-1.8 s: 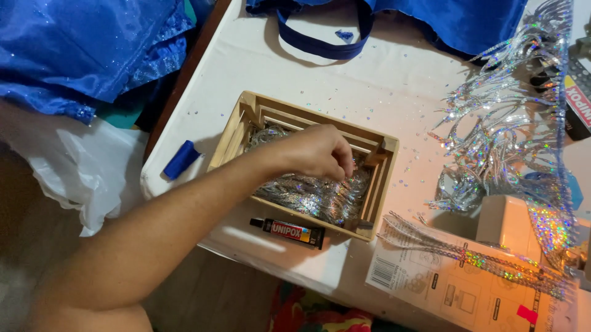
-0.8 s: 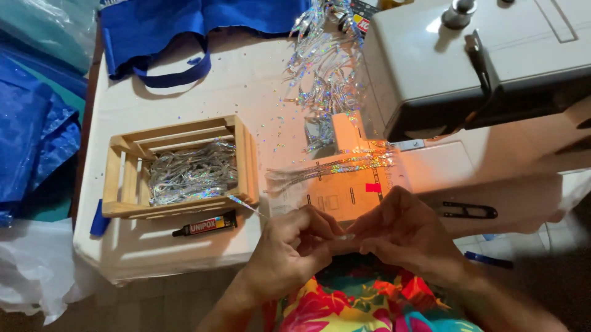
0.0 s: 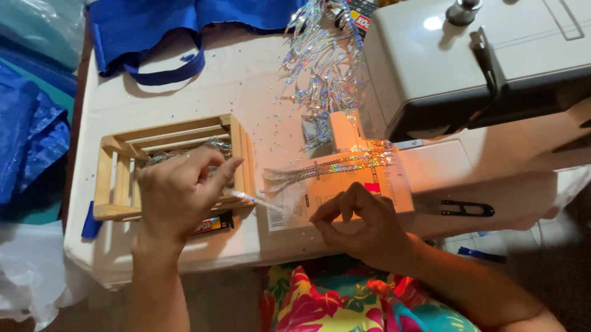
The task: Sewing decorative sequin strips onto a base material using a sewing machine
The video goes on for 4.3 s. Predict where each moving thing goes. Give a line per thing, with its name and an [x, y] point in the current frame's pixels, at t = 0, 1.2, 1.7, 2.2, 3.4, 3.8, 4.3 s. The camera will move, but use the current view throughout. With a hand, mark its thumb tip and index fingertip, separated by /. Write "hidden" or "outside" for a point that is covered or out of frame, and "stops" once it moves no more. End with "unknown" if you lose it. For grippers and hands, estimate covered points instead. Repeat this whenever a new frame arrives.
silver sequin strip: [264, 204] [371, 235] [369, 204] [390, 186] [350, 181] [334, 179] [327, 180]
left hand: [240, 164]/[222, 173] [396, 237]/[396, 238] [392, 201]/[389, 207] [396, 187]/[387, 192] [337, 181]/[336, 177] [302, 176]/[296, 168] [392, 188]/[378, 188]
right hand: [320, 226]/[352, 218] [409, 236]/[449, 228] [414, 199]/[433, 189] [397, 190]/[397, 180] [407, 172]/[411, 169] [401, 174]/[410, 170] [400, 176]/[405, 175]

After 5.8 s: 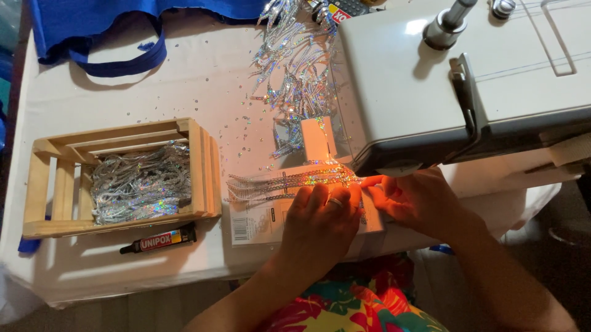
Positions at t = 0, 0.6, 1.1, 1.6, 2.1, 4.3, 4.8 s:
left hand: [357, 208]/[352, 206] [357, 208]/[351, 208] [358, 207]/[353, 204] [359, 204]/[349, 202] [349, 204]/[351, 198] [173, 159]/[180, 167] [167, 158]/[173, 167]
right hand: [379, 199]/[393, 192] [382, 207]/[388, 192] [377, 200]/[390, 195] [399, 197]/[416, 198] [382, 202]/[373, 186] unknown

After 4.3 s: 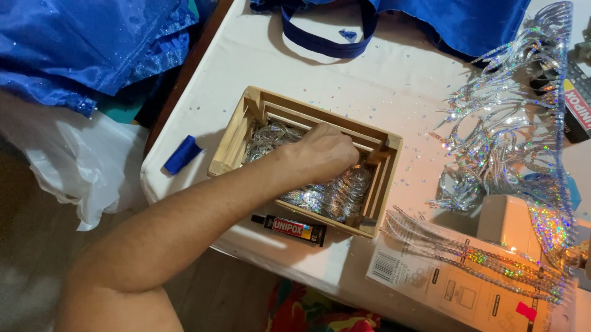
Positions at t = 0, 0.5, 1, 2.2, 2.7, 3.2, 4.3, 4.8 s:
silver sequin strip: hidden hidden [347, 213] outside outside outside outside [516, 325]
left hand: [341, 160]/[339, 169] [339, 158]/[338, 169] [346, 226]/[347, 217] outside outside outside outside [517, 331]/[508, 319]

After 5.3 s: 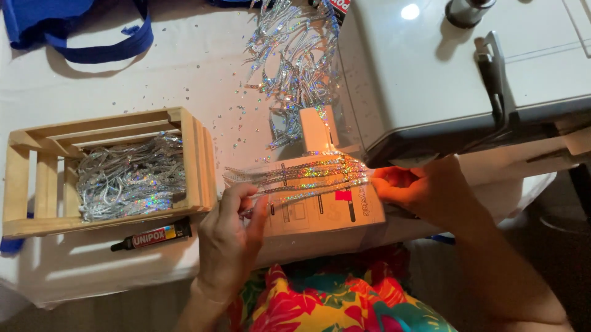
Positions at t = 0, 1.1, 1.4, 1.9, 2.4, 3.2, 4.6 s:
silver sequin strip: [300, 196] [287, 204] stops
left hand: [264, 202]/[253, 191] [347, 197]/[363, 185] [343, 198]/[357, 189] [343, 199]/[359, 185] [346, 199]/[360, 183] [342, 198]/[357, 186] [336, 200]/[360, 188]
right hand: [380, 187]/[379, 175] [384, 187]/[405, 193] [380, 179]/[403, 184] [375, 185]/[384, 184] [374, 186]/[383, 185] [374, 188]/[382, 186] [369, 175]/[385, 177]

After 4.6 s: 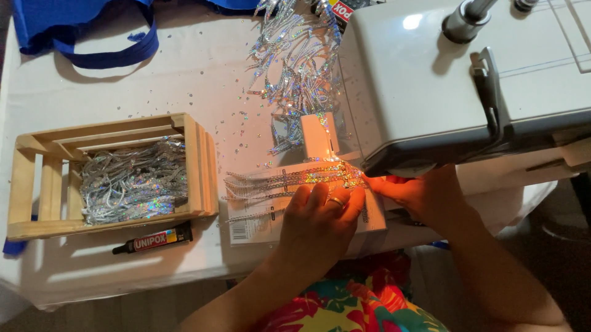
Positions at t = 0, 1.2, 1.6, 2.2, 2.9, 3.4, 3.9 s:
silver sequin strip: [282, 210] [282, 210] [282, 210] [281, 210] [281, 211] [281, 211] [309, 205]
left hand: [334, 206]/[358, 194] [339, 205]/[360, 189] [337, 204]/[357, 186] [336, 205]/[356, 192] [338, 203]/[359, 188] [335, 207]/[352, 197] [334, 213]/[339, 205]
right hand: [368, 181]/[384, 183] [370, 181]/[390, 187] [367, 184]/[386, 186] [389, 184]/[374, 178] [368, 178]/[377, 169] [368, 177]/[389, 156] [369, 173]/[392, 148]

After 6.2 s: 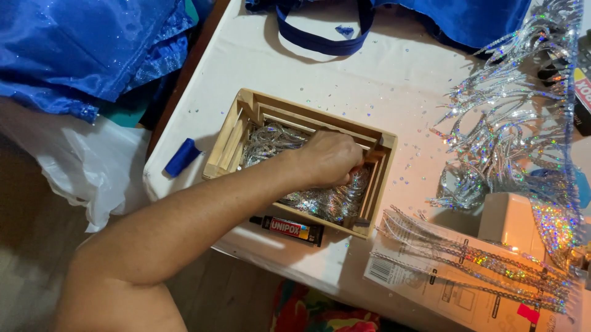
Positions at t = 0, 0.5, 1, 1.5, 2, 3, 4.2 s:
silver sequin strip: hidden [352, 177] outside outside outside outside [530, 319]
left hand: [349, 174]/[349, 173] [347, 175]/[344, 180] outside outside outside outside [527, 323]/[522, 312]

